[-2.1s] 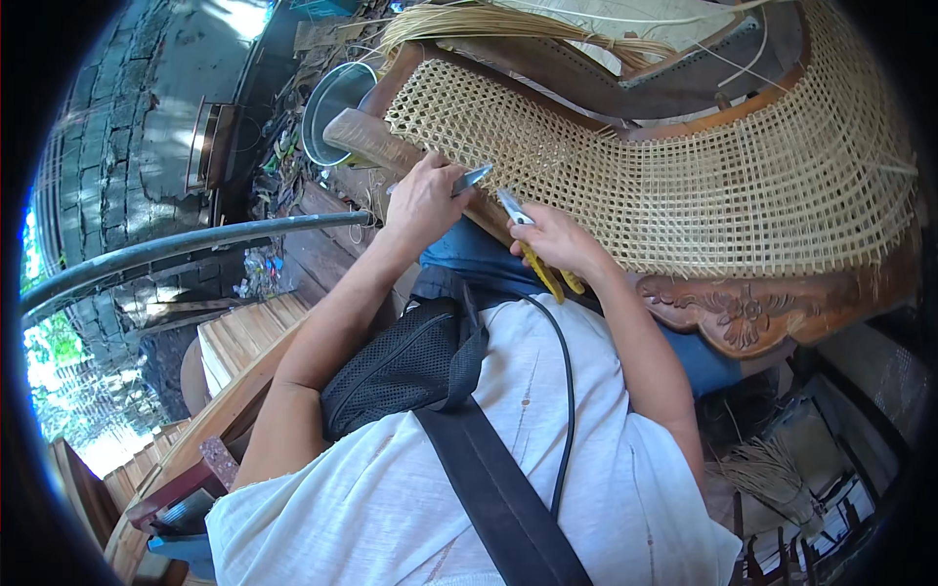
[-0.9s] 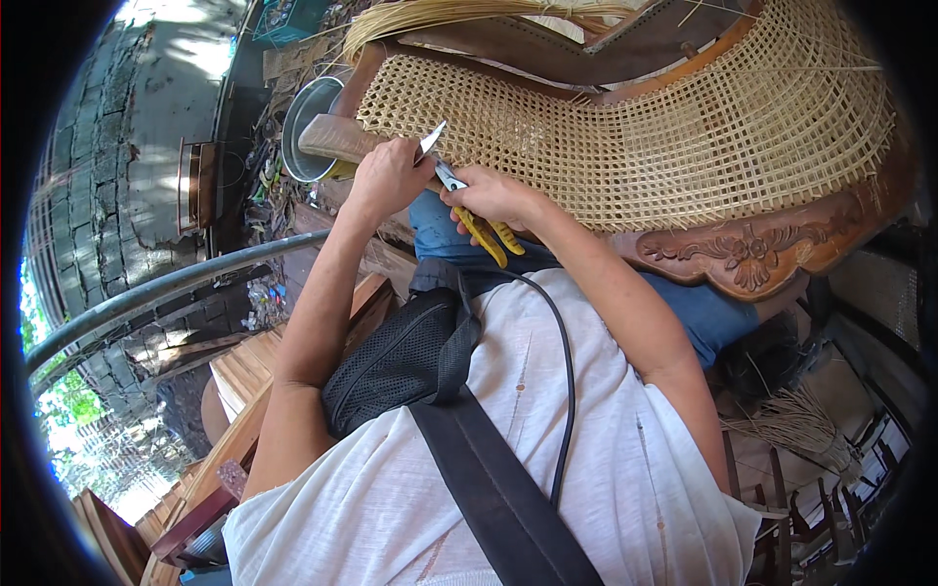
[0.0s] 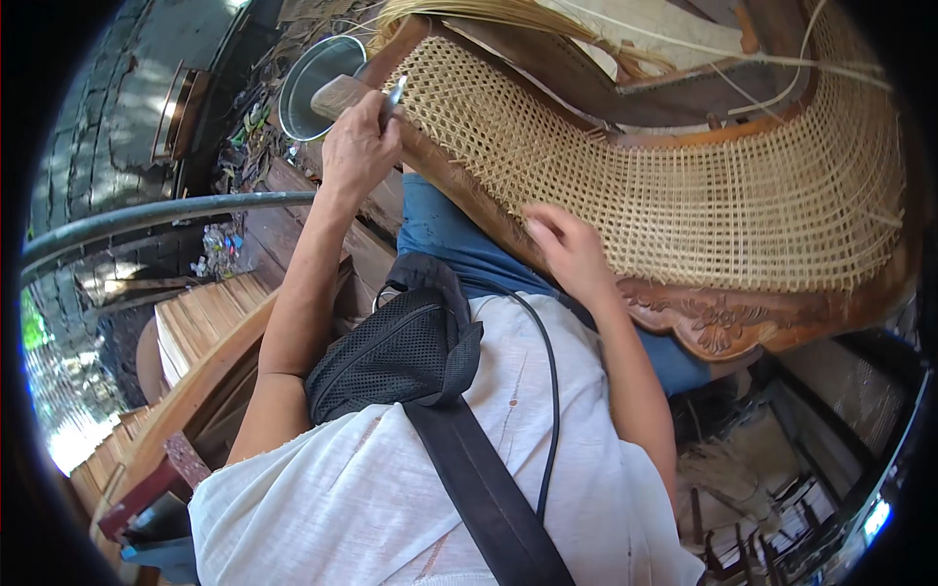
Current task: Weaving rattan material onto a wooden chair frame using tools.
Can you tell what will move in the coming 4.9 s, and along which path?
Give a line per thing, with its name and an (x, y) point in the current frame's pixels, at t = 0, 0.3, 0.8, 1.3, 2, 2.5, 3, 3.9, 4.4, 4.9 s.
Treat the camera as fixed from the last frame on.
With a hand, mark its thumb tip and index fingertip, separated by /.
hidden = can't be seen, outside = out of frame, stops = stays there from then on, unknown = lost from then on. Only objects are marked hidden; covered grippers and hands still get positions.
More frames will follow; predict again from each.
small pointed metal weaving tool: (391, 101) (353, 109) (359, 111) (459, 166) (384, 160) (389, 164) (392, 175) (508, 186) (467, 148) (477, 156)
thin rattan strand: hidden hidden (461, 169) (464, 165) (468, 159) (462, 159) (462, 161) (450, 156) stops
left hand: (396, 114)/(380, 118) (368, 108)/(358, 118) (374, 107)/(363, 118) (447, 173)/(459, 154) (395, 154)/(401, 143) (402, 155)/(406, 145) (407, 175)/(410, 165) (410, 159)/(425, 145) (437, 156)/(430, 153) (441, 154)/(431, 153)
right hand: (533, 227)/(528, 215) (460, 172)/(460, 165) (465, 170)/(463, 160) (471, 165)/(474, 158) (475, 166)/(477, 160) (469, 164)/(475, 160) (467, 160)/(480, 157) (515, 195)/(507, 197) (478, 149)/(482, 146) (482, 159)/(490, 159)

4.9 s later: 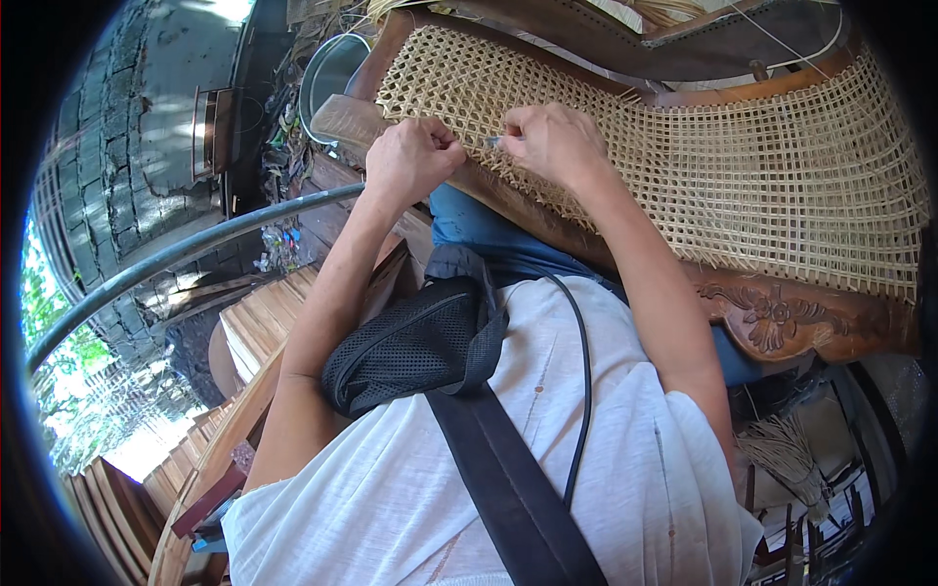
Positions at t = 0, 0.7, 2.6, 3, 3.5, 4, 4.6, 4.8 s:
thin rattan strand: (462, 146) (466, 145) (475, 144) (544, 132) (495, 139) (460, 150) (469, 132) (472, 134)
left hand: (455, 148)/(446, 147) (456, 142)/(449, 139) (464, 149)/(460, 145) (459, 109)/(463, 106) (476, 102)/(476, 94) (490, 98)/(485, 91) (465, 128)/(452, 127) (463, 132)/(451, 132)
right hand: (501, 146)/(512, 142) (489, 151)/(507, 147) (489, 147)/(511, 143) (590, 120)/(619, 131) (524, 136)/(542, 137) (517, 133)/(528, 131) (523, 150)/(525, 147) (521, 149)/(514, 140)

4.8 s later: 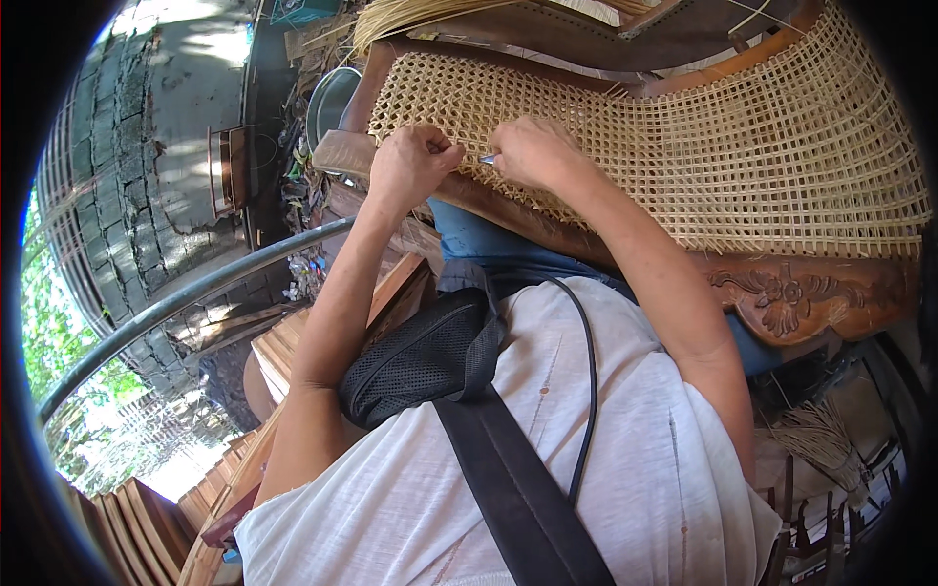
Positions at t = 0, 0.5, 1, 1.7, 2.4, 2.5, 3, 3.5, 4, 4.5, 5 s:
small pointed metal weaving tool: (491, 160) (486, 160) hidden hidden hidden hidden hidden hidden (625, 85) (631, 69) (643, 101)
thin rattan strand: (463, 152) (463, 160) (514, 139) (478, 147) (503, 144) (443, 176) (432, 190) (437, 186) (452, 182) (528, 121) (454, 175)
left hand: (453, 151)/(444, 153) (457, 158)/(446, 159) (470, 163)/(468, 151) (472, 143)/(456, 144) (462, 170)/(460, 157) (429, 192)/(428, 178) (402, 209)/(401, 212) (408, 202)/(403, 207) (428, 198)/(423, 200) (508, 126)/(492, 123) (441, 176)/(432, 176)
right hand: (512, 161)/(506, 153) (503, 156)/(504, 149) (539, 127)/(570, 128) (513, 144)/(508, 140) (546, 128)/(580, 129) (538, 127)/(561, 136) (498, 160)/(504, 160) (589, 96)/(584, 90) (592, 76)/(594, 83) (610, 63)/(619, 73) (614, 75)/(619, 84)

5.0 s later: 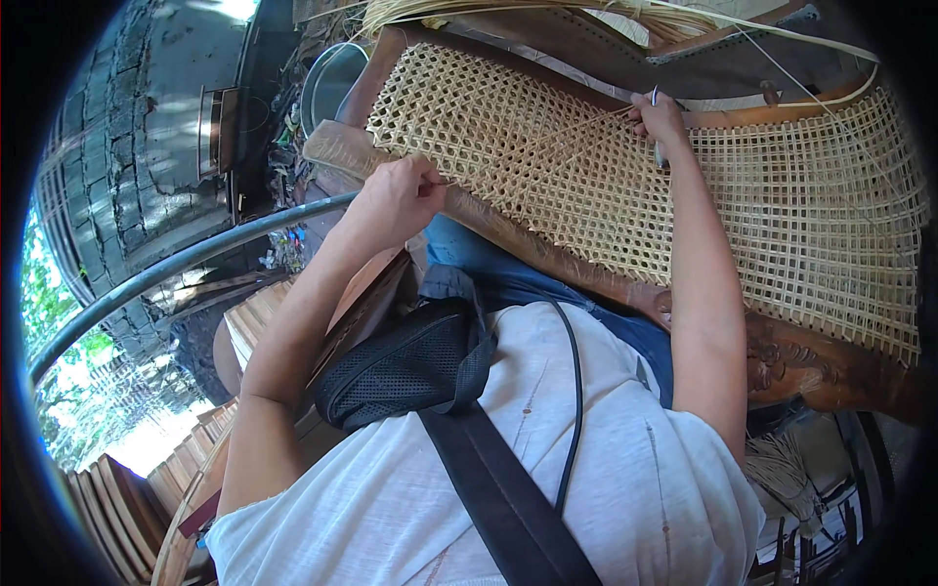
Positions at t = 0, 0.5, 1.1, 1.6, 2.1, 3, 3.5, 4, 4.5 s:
small pointed metal weaving tool: (657, 125) (628, 97) (627, 96) (621, 95) (589, 110) (508, 155) (516, 152) stops
thin rattan strand: (453, 183) (436, 190) (426, 186) (422, 193) (569, 64) (484, 148) (546, 131) (504, 143) (505, 144)
left hand: (439, 182)/(429, 180) (409, 200)/(407, 201) (397, 195)/(392, 194) (467, 129)/(465, 114) (548, 64)/(537, 83) (472, 146)/(459, 143) (524, 134)/(516, 128) (496, 140)/(483, 139) (505, 144)/(490, 141)
right hand: (632, 94)/(635, 103) (606, 93)/(614, 98) (605, 96)/(617, 95) (599, 97)/(607, 99) (598, 109)/(616, 118) (528, 147)/(522, 143) (569, 127)/(599, 124) (548, 149)/(544, 146) (542, 142)/(539, 140)

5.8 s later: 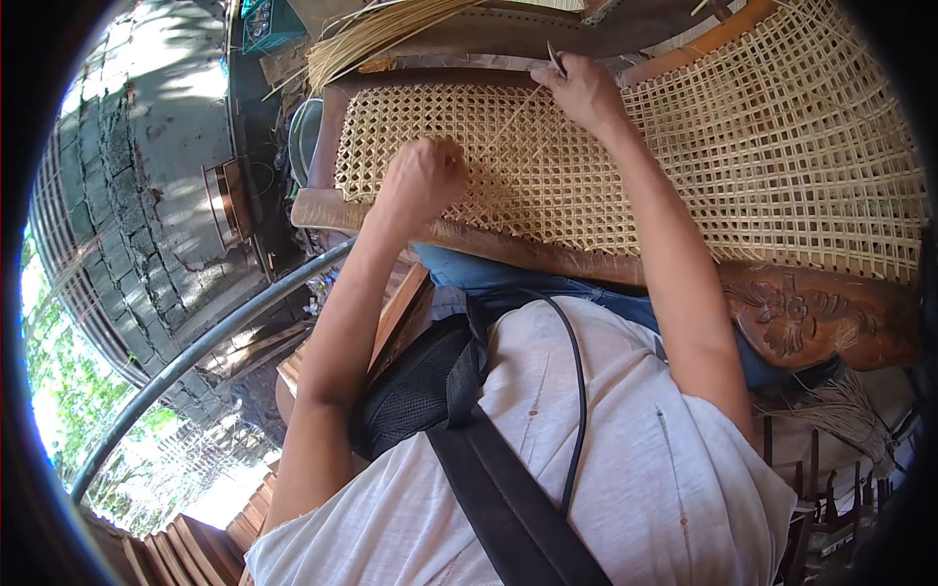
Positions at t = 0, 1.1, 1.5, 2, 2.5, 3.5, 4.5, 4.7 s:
small pointed metal weaving tool: (558, 64) hidden hidden (509, 135) hidden hidden (512, 127) hidden
thin rattan strand: (504, 127) (465, 154) (484, 145) (490, 136) (486, 141) (541, 76) (501, 129) (500, 135)
left hand: (463, 165)/(458, 172) (458, 148)/(444, 152) (481, 141)/(467, 141) (484, 132)/(473, 135) (482, 139)/(470, 141) (531, 85)/(527, 94) (491, 130)/(479, 134) (487, 130)/(474, 132)
right hand: (534, 71)/(555, 78) (506, 138)/(496, 142) (523, 128)/(525, 127) (530, 129)/(533, 125) (520, 130)/(520, 132) (563, 59)/(593, 62) (531, 104)/(527, 104) (524, 115)/(520, 111)

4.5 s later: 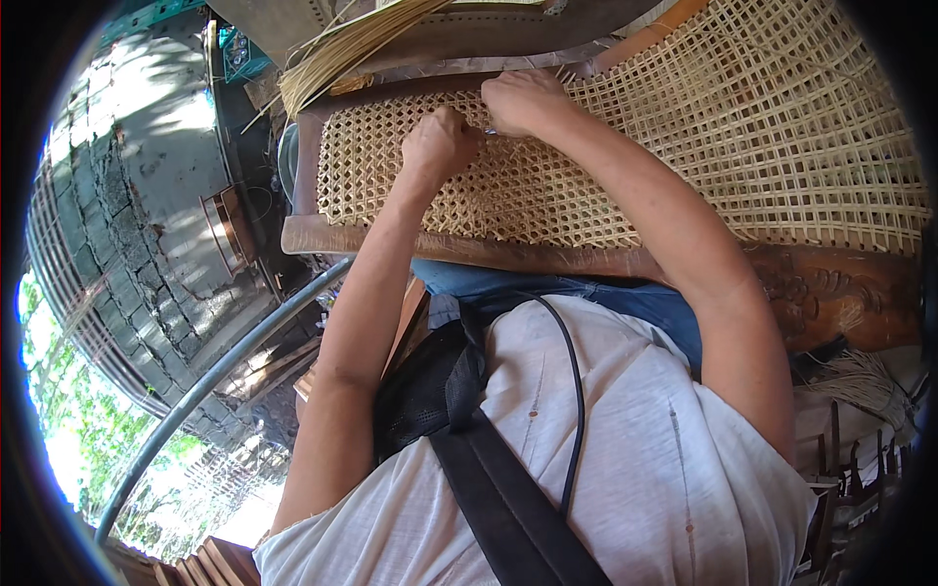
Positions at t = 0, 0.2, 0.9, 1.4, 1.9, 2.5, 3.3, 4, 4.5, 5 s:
small pointed metal weaving tool: (490, 130) hidden hidden hidden (515, 112) (515, 108) (517, 103) hidden hidden hidden
thin rattan strand: (479, 133) (479, 140) (472, 141) (487, 134) (487, 111) (488, 125) (494, 106) (504, 113) (509, 90) (499, 106)
left hand: (469, 136)/(458, 141) (465, 137)/(452, 140) (465, 137)/(455, 138) (475, 137)/(474, 136) (487, 104)/(470, 110) (481, 122)/(463, 124) (494, 98)/(486, 105) (502, 114)/(492, 111) (498, 90)/(501, 109) (491, 101)/(486, 118)
right hand: (505, 106)/(502, 106) (499, 117)/(496, 114) (494, 112)/(492, 120) (507, 107)/(524, 97) (526, 99)/(529, 97) (506, 108)/(501, 108) (529, 90)/(532, 85) (510, 99)/(514, 86) (520, 78)/(533, 72) (515, 88)/(511, 81)

